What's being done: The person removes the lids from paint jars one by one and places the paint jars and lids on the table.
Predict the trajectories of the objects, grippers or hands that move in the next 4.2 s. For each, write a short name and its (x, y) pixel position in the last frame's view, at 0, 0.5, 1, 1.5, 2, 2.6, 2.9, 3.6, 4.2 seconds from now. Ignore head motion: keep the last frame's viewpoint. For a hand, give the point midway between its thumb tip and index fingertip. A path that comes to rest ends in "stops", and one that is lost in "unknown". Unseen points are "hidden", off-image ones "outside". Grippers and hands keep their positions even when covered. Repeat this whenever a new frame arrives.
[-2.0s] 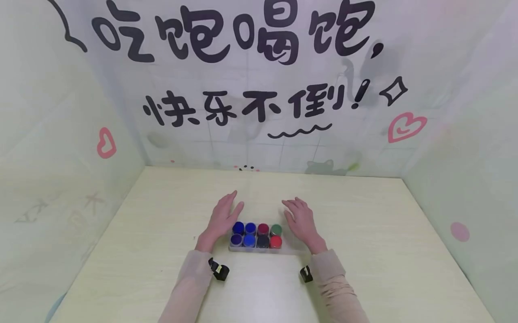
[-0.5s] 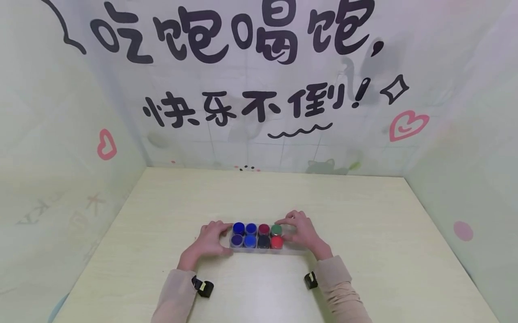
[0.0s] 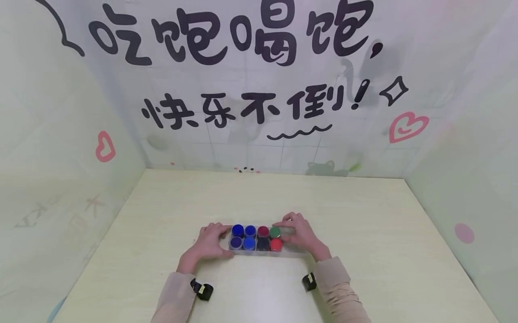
green paint jar: (275, 235) (276, 235) (277, 234) (277, 226) (274, 218) (274, 207) (275, 199) (273, 193) (274, 190)
green jar lid: (275, 231) (276, 231) (277, 230) (277, 221) (274, 211) (274, 201) (276, 194) (272, 188) (274, 186)
left hand: (226, 241) (226, 241) (225, 241) (227, 236) (241, 219) (259, 202) (265, 196) (266, 189) (268, 187)
right hand: (270, 233) (270, 233) (270, 233) (271, 224) (267, 217) (267, 206) (268, 200) (264, 192) (265, 190)

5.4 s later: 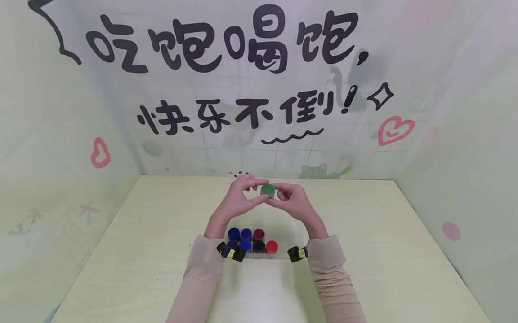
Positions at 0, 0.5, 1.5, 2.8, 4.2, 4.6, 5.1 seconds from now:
green paint jar: (269, 194) (268, 195) (266, 196) (265, 196) (284, 196) (303, 201) (318, 208)
green jar lid: (268, 188) (267, 190) (265, 191) (264, 191) (237, 189) (221, 194) (207, 204)
left hand: (262, 189) (261, 189) (260, 192) (260, 191) (232, 190) (216, 195) (202, 204)
right hand: (259, 195) (258, 196) (257, 197) (256, 197) (276, 198) (296, 202) (310, 209)

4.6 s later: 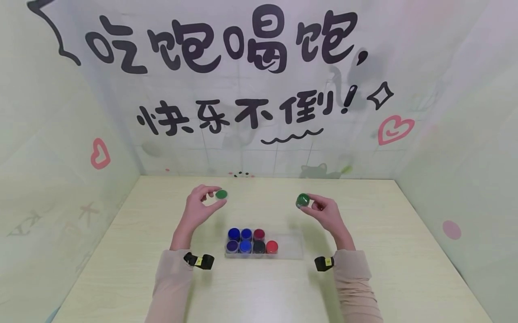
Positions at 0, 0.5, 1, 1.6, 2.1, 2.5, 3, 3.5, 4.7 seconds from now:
green paint jar: (303, 201) (318, 208) (324, 216) (327, 223) (326, 227) stops
green jar lid: (221, 195) (207, 204) (200, 215) (199, 225) stops
left hand: (216, 195) (202, 204) (194, 215) (193, 224) (192, 227) (192, 227) (191, 227) (195, 224) (220, 241)
right hand: (296, 202) (311, 209) (317, 217) (320, 223) (319, 226) (320, 228) (319, 229) (318, 224) (278, 237)

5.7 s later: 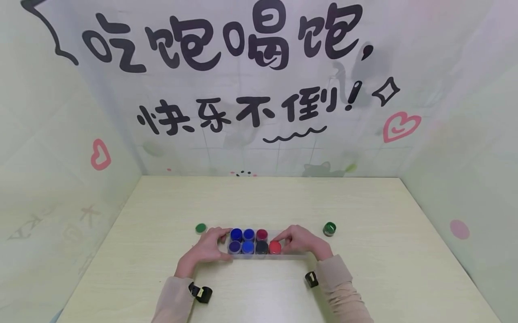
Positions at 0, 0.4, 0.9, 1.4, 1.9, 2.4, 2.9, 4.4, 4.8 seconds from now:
bright red paint jar: (275, 250) (275, 249) (276, 243) (277, 231) (278, 218) (277, 211) (275, 210) stops
bright red jar lid: (275, 247) (275, 246) (276, 238) (277, 226) (278, 212) (277, 207) (275, 205) (272, 201) (271, 202)
left hand: (225, 244) (226, 244) (226, 244) (231, 235) (251, 213) (265, 204) stops
right hand: (270, 249) (270, 249) (269, 243) (270, 230) (271, 218) (268, 211) (267, 210) stops

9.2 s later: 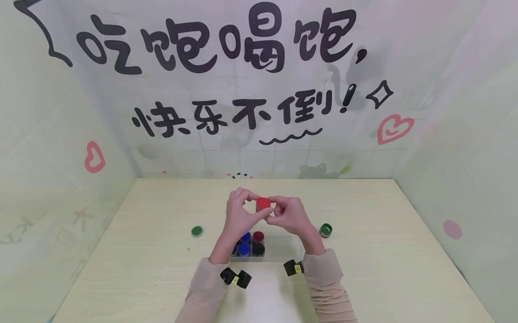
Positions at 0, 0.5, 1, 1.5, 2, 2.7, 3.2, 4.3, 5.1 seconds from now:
bright red paint jar: (264, 208) (265, 209) (264, 209) (272, 206) (293, 206) (336, 213) (351, 225) (348, 238) (348, 241)
bright red jar lid: (263, 203) (264, 202) (263, 203) (248, 198) (220, 204) (184, 217) (174, 230) (174, 242) (176, 242)
left hand: (259, 204) (259, 202) (259, 204) (244, 198) (216, 203) (179, 216) (167, 230) (168, 242) (168, 242)
right hand: (256, 209) (257, 209) (256, 212) (265, 209) (286, 208) (327, 214) (343, 226) (341, 239) (341, 242)

